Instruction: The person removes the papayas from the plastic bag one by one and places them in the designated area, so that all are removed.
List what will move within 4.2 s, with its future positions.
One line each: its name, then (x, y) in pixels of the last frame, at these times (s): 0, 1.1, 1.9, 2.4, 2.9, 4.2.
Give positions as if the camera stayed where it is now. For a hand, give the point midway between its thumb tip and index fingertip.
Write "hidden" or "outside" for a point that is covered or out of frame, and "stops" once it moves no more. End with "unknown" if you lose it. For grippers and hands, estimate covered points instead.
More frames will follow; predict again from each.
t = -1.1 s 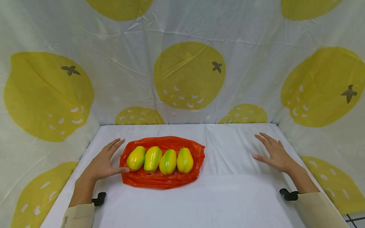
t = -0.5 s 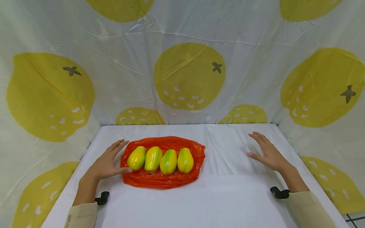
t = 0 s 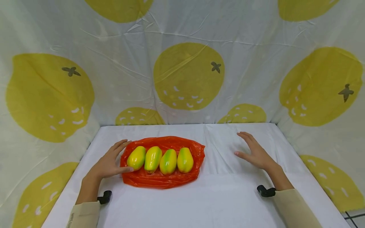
right hand: (233, 144) (211, 147) (202, 150) (192, 155) (188, 155) (181, 158)

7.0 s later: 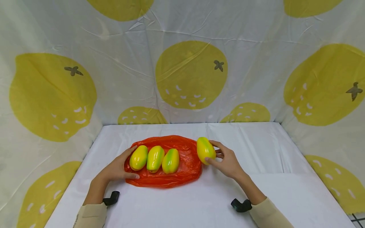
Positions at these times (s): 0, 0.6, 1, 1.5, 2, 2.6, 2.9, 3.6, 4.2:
yellow-green papaya: (206, 150) (215, 153) (218, 155) (218, 157) (214, 157) stops
right hand: (203, 151) (212, 153) (215, 154) (216, 156) (216, 157) (217, 155) (217, 153) (215, 149) (207, 147)

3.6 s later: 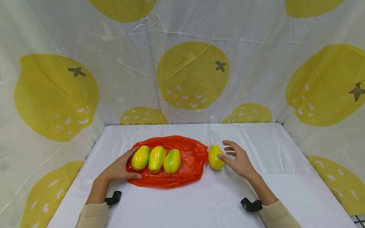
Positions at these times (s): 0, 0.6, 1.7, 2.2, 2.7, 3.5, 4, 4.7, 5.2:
right hand: (217, 149) (209, 147) (191, 148) (183, 151) (178, 152) (172, 156) (169, 158) (169, 160) (171, 158)

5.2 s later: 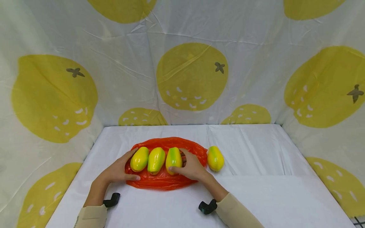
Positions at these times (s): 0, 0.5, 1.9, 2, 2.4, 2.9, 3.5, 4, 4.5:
yellow papaya with green stripe: (174, 160) (177, 159) (190, 156) (191, 156) (197, 155) (202, 154) (211, 152) (217, 148) (227, 150)
right hand: (170, 159) (173, 158) (186, 154) (188, 154) (193, 153) (198, 152) (208, 149) (215, 147) (224, 148)

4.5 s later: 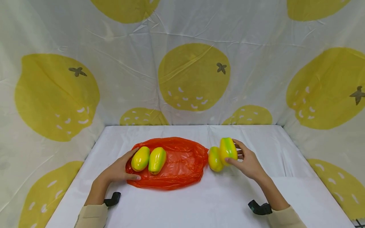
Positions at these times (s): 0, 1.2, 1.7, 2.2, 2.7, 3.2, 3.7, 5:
yellow papaya with green stripe: (228, 151) (234, 158) stops
right hand: (225, 149) (231, 155) (231, 156) (230, 155) (232, 154) (236, 149) (232, 144) (213, 140)

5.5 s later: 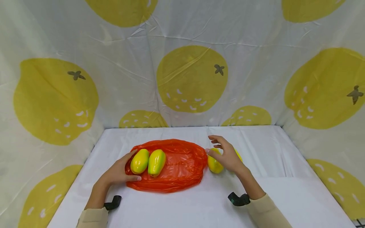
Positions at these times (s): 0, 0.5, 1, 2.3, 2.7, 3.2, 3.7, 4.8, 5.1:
yellow-green papaya: (156, 163) (156, 163) (156, 163) (156, 163) (156, 163) (157, 163) (157, 162) (162, 162) (169, 159)
right hand: (204, 144) (193, 147) (182, 149) (162, 155) (158, 156) (155, 159) (153, 161) (159, 160) (166, 157)

